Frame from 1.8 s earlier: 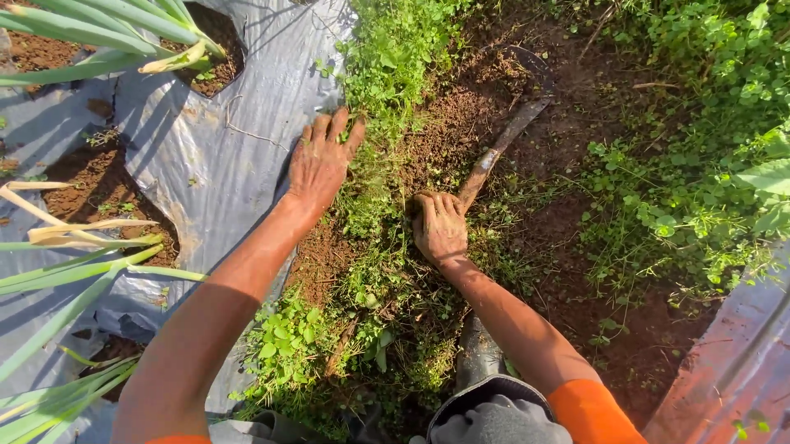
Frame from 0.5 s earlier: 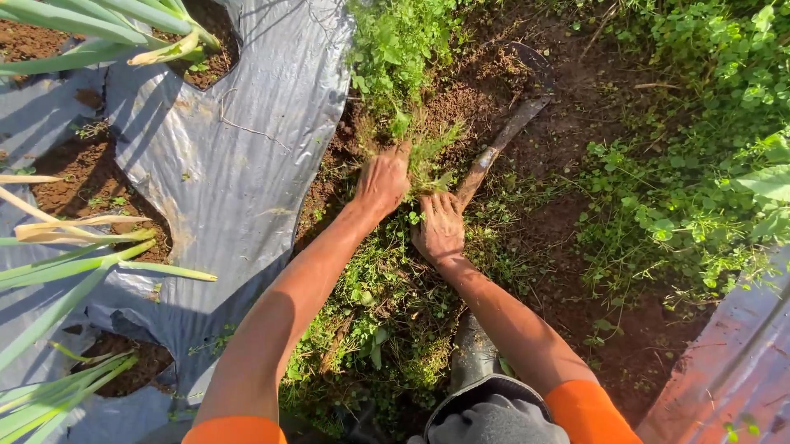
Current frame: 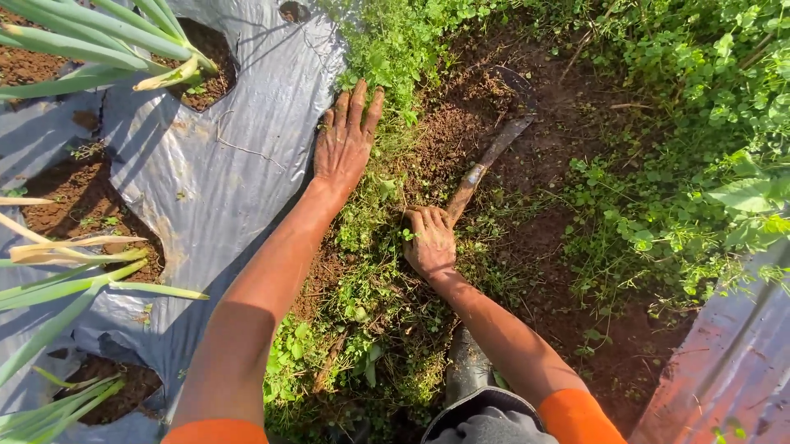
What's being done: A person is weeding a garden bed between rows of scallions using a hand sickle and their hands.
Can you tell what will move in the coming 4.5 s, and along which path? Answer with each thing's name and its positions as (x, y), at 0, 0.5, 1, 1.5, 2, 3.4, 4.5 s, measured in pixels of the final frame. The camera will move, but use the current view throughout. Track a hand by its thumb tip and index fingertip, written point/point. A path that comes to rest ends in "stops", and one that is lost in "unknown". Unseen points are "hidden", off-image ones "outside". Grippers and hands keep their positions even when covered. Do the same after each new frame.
hand sickle with wooden handle: (490, 155) (490, 155) (490, 155) (490, 155) (490, 155) (490, 155) (537, 153)
clump of uprooted green weeds: (370, 197) (406, 194) (381, 185) (371, 241) (382, 259) (382, 269) (444, 212)
left hand: (359, 130)/(375, 97) (388, 181)/(390, 179) (368, 159)/(365, 159) (336, 234)/(352, 203) (365, 257)/(364, 248) (379, 286)/(356, 247) (393, 265)/(391, 232)
right hand: (410, 237)/(408, 214) (407, 231)/(406, 215) (408, 232)/(406, 214) (408, 229)/(404, 214) (408, 226)/(405, 213) (411, 231)/(409, 216) (521, 155)/(549, 153)

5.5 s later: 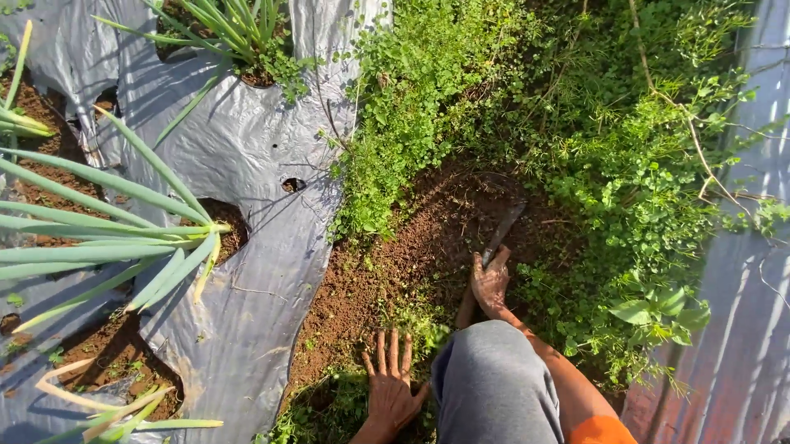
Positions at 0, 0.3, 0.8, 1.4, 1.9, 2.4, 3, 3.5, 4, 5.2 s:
left hand: (435, 379)/(407, 335) (411, 376)/(405, 332) (408, 375)/(405, 330) (390, 304)/(386, 278) (452, 256)/(456, 234) (532, 213)/(546, 174) (638, 174)/(639, 134) (591, 266)/(589, 242) (546, 404)/(563, 368) (516, 354)/(532, 325)
right hand: (477, 260)/(498, 249) (512, 297)/(536, 266) (636, 214)/(624, 192) (609, 193)/(605, 225) (619, 215)/(614, 216) (596, 395)/(603, 361) (570, 304)/(579, 277) (609, 235)/(621, 232) (539, 410)/(544, 383) (539, 347)/(553, 321)

